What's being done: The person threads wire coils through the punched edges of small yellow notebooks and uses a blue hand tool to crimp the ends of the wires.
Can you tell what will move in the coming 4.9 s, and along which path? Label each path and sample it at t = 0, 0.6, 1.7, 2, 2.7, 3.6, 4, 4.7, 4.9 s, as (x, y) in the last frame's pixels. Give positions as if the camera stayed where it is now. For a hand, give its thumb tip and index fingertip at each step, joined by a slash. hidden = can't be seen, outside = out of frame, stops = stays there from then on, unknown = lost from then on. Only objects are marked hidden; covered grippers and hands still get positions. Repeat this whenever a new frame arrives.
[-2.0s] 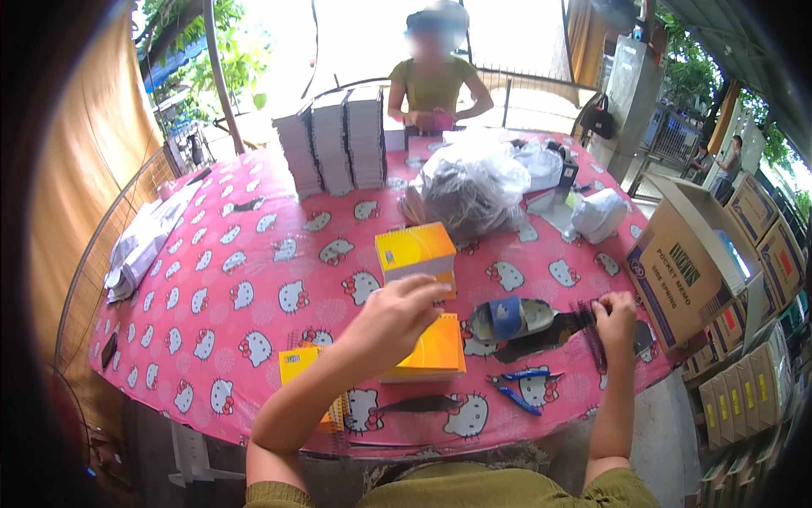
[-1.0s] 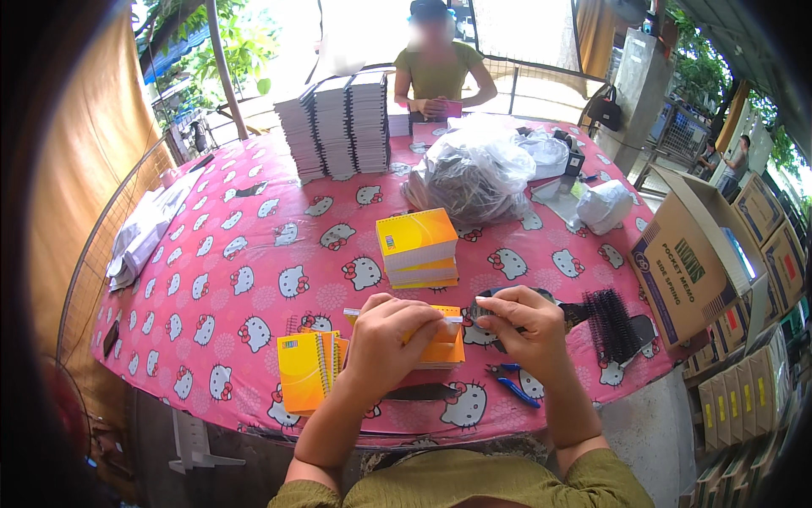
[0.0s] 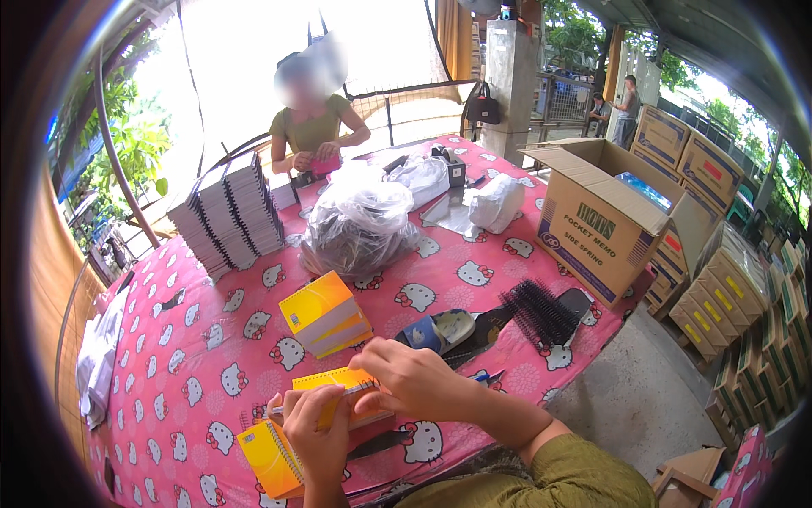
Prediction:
blue slide sandal: (435, 333) (435, 333) (375, 314) (356, 310) (433, 337) (412, 348) stops
blue-handled pliers: (482, 378) (482, 378) (482, 378) (482, 378) (482, 378) (400, 434) (427, 421) (452, 406) (452, 406)
small yellow notebook: (327, 404) (329, 406) (349, 385) (339, 392) (325, 386) (317, 399) (285, 416) (250, 458) (250, 458)
black wire coil: (387, 385) (384, 387) (362, 372) (349, 376) (329, 364) (346, 383) (278, 406) (240, 457) (240, 457)
left hand: (346, 400)/(338, 392) (344, 406)/(337, 393) (361, 383)/(335, 353) (328, 383)/(301, 366) (322, 385)/(299, 378) (365, 426)/(358, 421) (275, 447)/(268, 465) (283, 425)/(261, 407) (346, 371)/(343, 353)
right hand: (362, 389)/(363, 371) (387, 350)/(375, 335) (395, 322)/(385, 295) (377, 332)/(357, 301) (447, 351)/(446, 316) (412, 446)/(404, 414) (432, 434)/(425, 407) (527, 309)/(530, 305) (527, 300)/(530, 294)

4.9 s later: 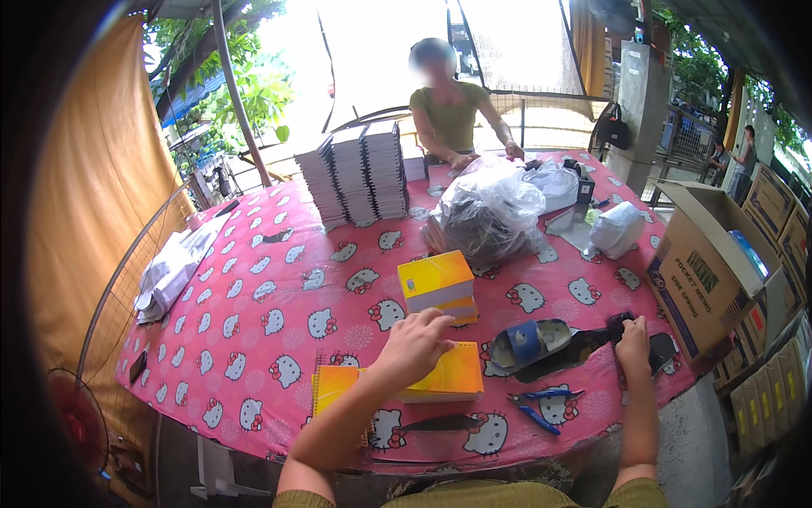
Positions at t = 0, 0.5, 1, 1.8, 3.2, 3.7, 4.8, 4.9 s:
blue slide sandal: (530, 340) (530, 340) (530, 340) (530, 340) (530, 340) (543, 298) (453, 308) (460, 325)
small yellow notebook: (441, 368) (436, 353) (428, 362) (427, 363) (425, 375) (435, 374) (429, 370) (426, 374)
black wire coil: (624, 326) (540, 343) (495, 350) (482, 358) (472, 361) (466, 367) (401, 365) (403, 368)
left hand: (444, 347)/(447, 329) (449, 350)/(450, 342) (462, 361)/(456, 353) (462, 363)/(457, 349) (450, 375)/(441, 364) (456, 371)/(441, 359) (415, 367)/(402, 340) (411, 372)/(402, 347)
right hand: (621, 331)/(625, 326) (534, 353)/(534, 342) (492, 345)/(496, 333) (481, 360)/(481, 351) (509, 329)/(512, 316) (545, 326)/(550, 303) (473, 317)/(470, 290) (476, 336)/(468, 307)

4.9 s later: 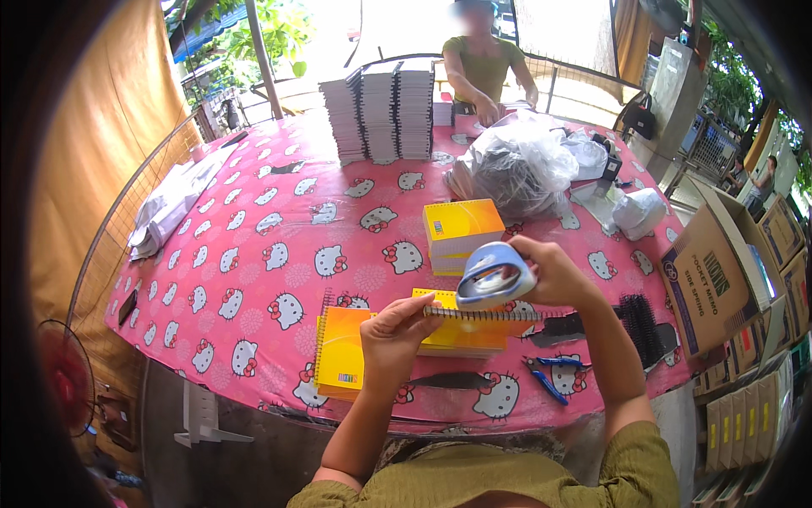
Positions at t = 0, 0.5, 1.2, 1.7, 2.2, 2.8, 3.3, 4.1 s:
blue slide sandal: (495, 276) (561, 293) stops
blue-handled pliers: (549, 373) (549, 373) (513, 372) (506, 379) (570, 372) stops
small yellow notebook: (472, 325) (460, 277) (473, 311) (462, 309) (350, 356) (350, 347) stops
small yellow notebook: (462, 338) (462, 338) (462, 338) (462, 338) (462, 338) (459, 320) (462, 316) (462, 312)
black wire coil: (488, 315) (486, 271) (492, 309) (468, 307) (374, 356) stops
black wire coil: hidden hidden hidden hidden hidden (633, 305) (551, 317) (533, 306)
left hand: (435, 321)/(428, 292) (462, 339)/(462, 336) (466, 352)/(457, 345) (427, 340)/(420, 338) (363, 317)/(366, 298) (475, 302)/(473, 294) (469, 316)/(471, 306) (484, 315)/(479, 302)
right hand: (507, 290)/(502, 257) (550, 363)/(570, 322) (506, 391)/(519, 350) (497, 396)/(497, 362) (596, 321)/(615, 309) (625, 314)/(629, 305) (545, 319)/(542, 298) (520, 306)/(522, 295)

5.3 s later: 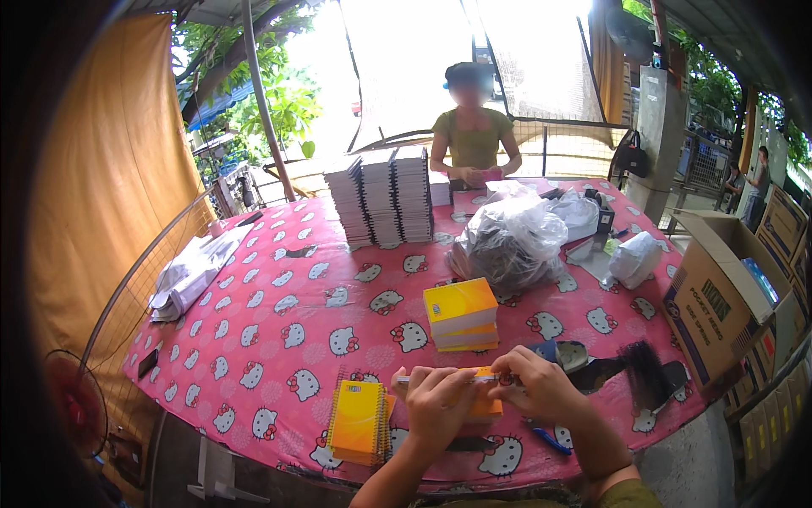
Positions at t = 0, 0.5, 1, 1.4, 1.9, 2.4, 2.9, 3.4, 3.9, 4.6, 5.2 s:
blue slide sandal: (556, 356) (556, 356) (556, 356) (547, 361) (545, 327) (584, 339) (527, 345) (479, 337) (538, 364) stops
blue-handled pliers: (548, 436) (548, 436) (548, 436) (548, 436) (548, 436) (548, 436) (548, 436) (548, 436) (548, 436) (505, 428) (488, 442)
small yellow notebook: (447, 387) (453, 385) (455, 387) (462, 396) (473, 391) (478, 390) (471, 387) (474, 391) (435, 351) (463, 383) (461, 388)
black wire coil: (510, 380) (507, 378) (507, 381) (523, 391) (537, 388) (506, 385) (488, 379) (480, 379) (457, 339) (484, 383) (485, 388)
left hand: (477, 384)/(471, 371) (477, 386)/(482, 378) (480, 387)/(483, 379) (477, 394)/(470, 375) (489, 391)/(474, 376) (489, 389)/(476, 369) (465, 380)/(448, 365) (441, 385)/(433, 366) (449, 399)/(439, 397) (474, 417)/(470, 412) (469, 417)/(465, 419)
right hand: (497, 384)/(498, 376) (496, 376)/(500, 371) (497, 379)/(501, 378) (565, 371)/(570, 351) (556, 357)/(563, 344) (541, 362)/(530, 335) (515, 354)/(503, 335) (503, 348)/(486, 332) (556, 415)/(570, 380) (505, 446)/(512, 413) (503, 441)/(487, 445)

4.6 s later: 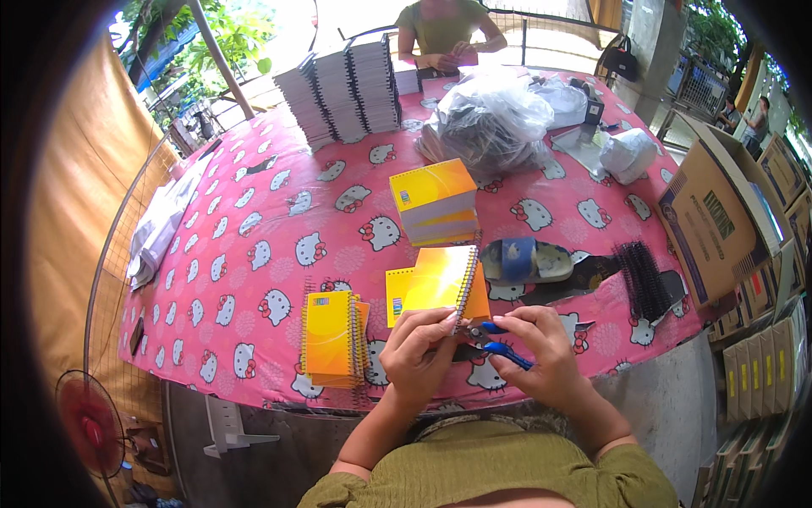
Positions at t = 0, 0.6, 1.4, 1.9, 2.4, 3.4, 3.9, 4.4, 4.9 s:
blue slide sandal: (528, 260) (528, 260) (528, 260) (528, 260) (528, 260) (528, 260) (528, 260) (523, 254) (513, 245)
blue-handled pliers: (495, 340) (473, 363) (609, 321) stops
small yellow notebook: (440, 283) (438, 290) (318, 335) stops
small yellow notebook: (429, 295) (429, 295) (429, 295) (441, 289) (434, 284) (435, 296) (435, 300) (446, 306) (450, 302)
black wire coil: (466, 282) (467, 289) (296, 329) stops
black wire coil: hidden hidden hidden (627, 254) (514, 272) (508, 292) (500, 295) (512, 299) (500, 293)
left hand: (458, 325)/(452, 320) (451, 326)/(446, 329) (376, 283)/(372, 262) (455, 261)/(455, 251) (469, 283)/(462, 269) (454, 297)/(450, 283) (458, 301)/(454, 285) (461, 302)/(449, 279) (471, 301)/(456, 281)
right hand: (495, 360)/(501, 320) (493, 353)/(475, 358) (603, 276)/(620, 267) (616, 255)/(621, 244) (496, 276)/(497, 258) (480, 296)/(488, 275) (487, 294)/(487, 284) (542, 282)/(548, 255) (526, 258)/(522, 232)

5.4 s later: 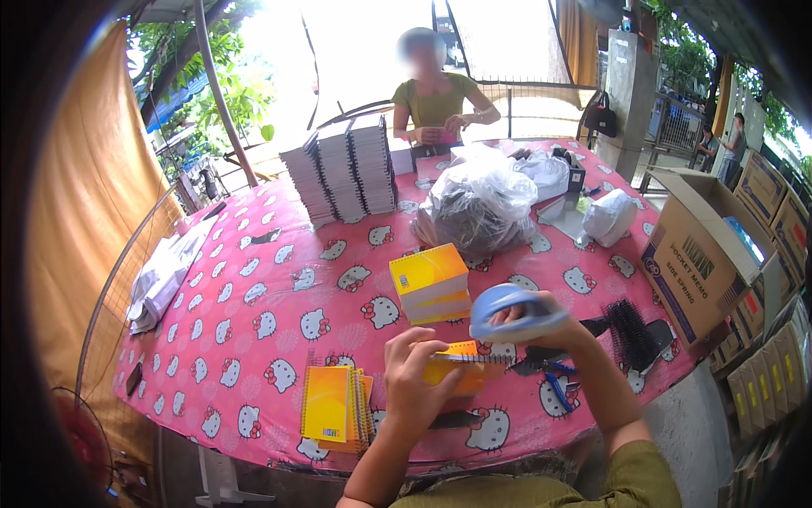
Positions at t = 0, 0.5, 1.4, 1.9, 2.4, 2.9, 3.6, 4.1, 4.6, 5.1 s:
blue slide sandal: (518, 314) (508, 310) (508, 330) stops
blue-handled pliers: (558, 382) (558, 382) (558, 382) (512, 404) (482, 422) (539, 407) stops
small yellow notebook: (454, 371) (457, 371) (454, 357) (450, 360) (456, 365) (322, 408) (323, 396) stops
small yellow notebook: (452, 352) (452, 352) (452, 352) (452, 352) (452, 352) (452, 352) (440, 370) (442, 364) (438, 363) (435, 362)
black wire coil: (475, 359) (462, 358) (453, 341) (469, 363) (478, 366) (331, 409) (347, 399) stops
black wire coil: hidden hidden hidden hidden hidden hidden (620, 315) (522, 357) (503, 362) (496, 358)
left hand: (458, 368)/(441, 342) (423, 363)/(407, 344) (419, 365)/(403, 355) (458, 400)/(451, 390) (450, 401)/(449, 395) (313, 361)/(318, 352) (443, 347)/(444, 334) (452, 360)/(452, 354) (467, 367)/(463, 360) (464, 365)/(459, 351)
right hand: (505, 346)/(501, 323) (485, 349)/(474, 318) (517, 366)/(537, 319) (517, 419)/(523, 387) (498, 424)/(482, 418) (543, 390)/(557, 363) (606, 324)/(608, 316) (514, 359)/(510, 341) (484, 353)/(484, 347) (485, 362)/(484, 345)

